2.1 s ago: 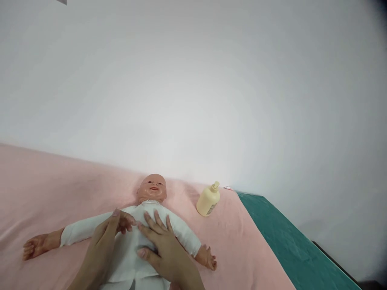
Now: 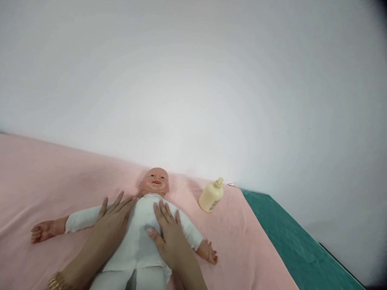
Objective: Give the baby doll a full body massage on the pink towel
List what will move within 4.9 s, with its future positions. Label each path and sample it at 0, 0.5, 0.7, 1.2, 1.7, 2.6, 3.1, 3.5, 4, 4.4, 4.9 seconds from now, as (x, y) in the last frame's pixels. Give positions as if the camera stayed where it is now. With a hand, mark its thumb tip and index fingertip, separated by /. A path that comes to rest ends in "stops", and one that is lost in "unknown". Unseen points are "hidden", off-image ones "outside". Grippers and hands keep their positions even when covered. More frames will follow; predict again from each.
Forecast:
left hand: (125, 214)/(136, 202) (147, 255)/(158, 241) (149, 265)/(165, 241) (136, 220)/(145, 202) (129, 214)/(134, 200) (126, 213)/(135, 200) (149, 272)/(164, 248) (149, 246)/(162, 224) (129, 215)/(137, 202) (122, 222)/(135, 202) (119, 217)/(135, 204)
right hand: (148, 228)/(154, 205) (163, 221)/(165, 205) (164, 221)/(165, 206) unknown

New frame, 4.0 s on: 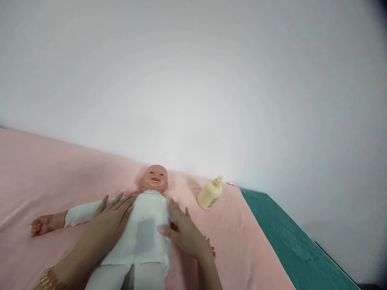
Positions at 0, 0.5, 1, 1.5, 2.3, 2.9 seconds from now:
left hand: (128, 211)/(135, 198) (121, 218)/(134, 198) (118, 212)/(134, 200) (145, 270)/(165, 264) (124, 211)/(137, 198) (114, 213)/(132, 198)
right hand: (158, 228)/(168, 199) (115, 269)/(108, 243) (142, 227)/(150, 202) (171, 212)/(171, 200) (141, 234)/(136, 213) (144, 222)/(142, 205)

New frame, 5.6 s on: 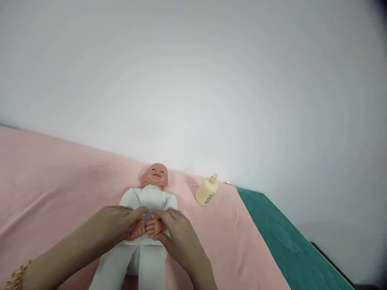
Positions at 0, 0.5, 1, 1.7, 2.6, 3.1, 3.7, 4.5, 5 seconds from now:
right hand: (159, 231)/(152, 217) (213, 229)/(207, 220) (211, 224)/(207, 214) (156, 231)/(151, 218) (211, 226)/(205, 214) (210, 229)/(207, 221) (169, 221)/(167, 201) (195, 215)/(190, 198) (202, 228)/(201, 223)

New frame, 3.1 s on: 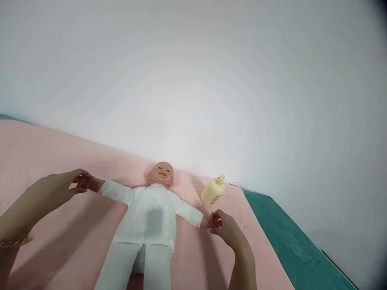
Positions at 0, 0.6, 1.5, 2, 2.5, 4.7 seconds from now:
right hand: (216, 231)/(213, 222) (176, 221)/(174, 200) (201, 217)/(197, 199) (209, 230)/(207, 225) (213, 221)/(208, 203) (207, 232)/(206, 225)

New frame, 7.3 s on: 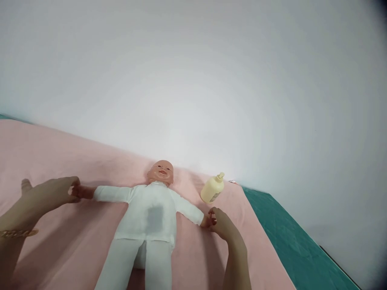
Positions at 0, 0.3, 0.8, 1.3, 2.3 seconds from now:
right hand: (214, 229)/(209, 218) (216, 223)/(209, 207) (173, 223)/(172, 197) (156, 231)/(155, 204) (213, 234)/(204, 222)

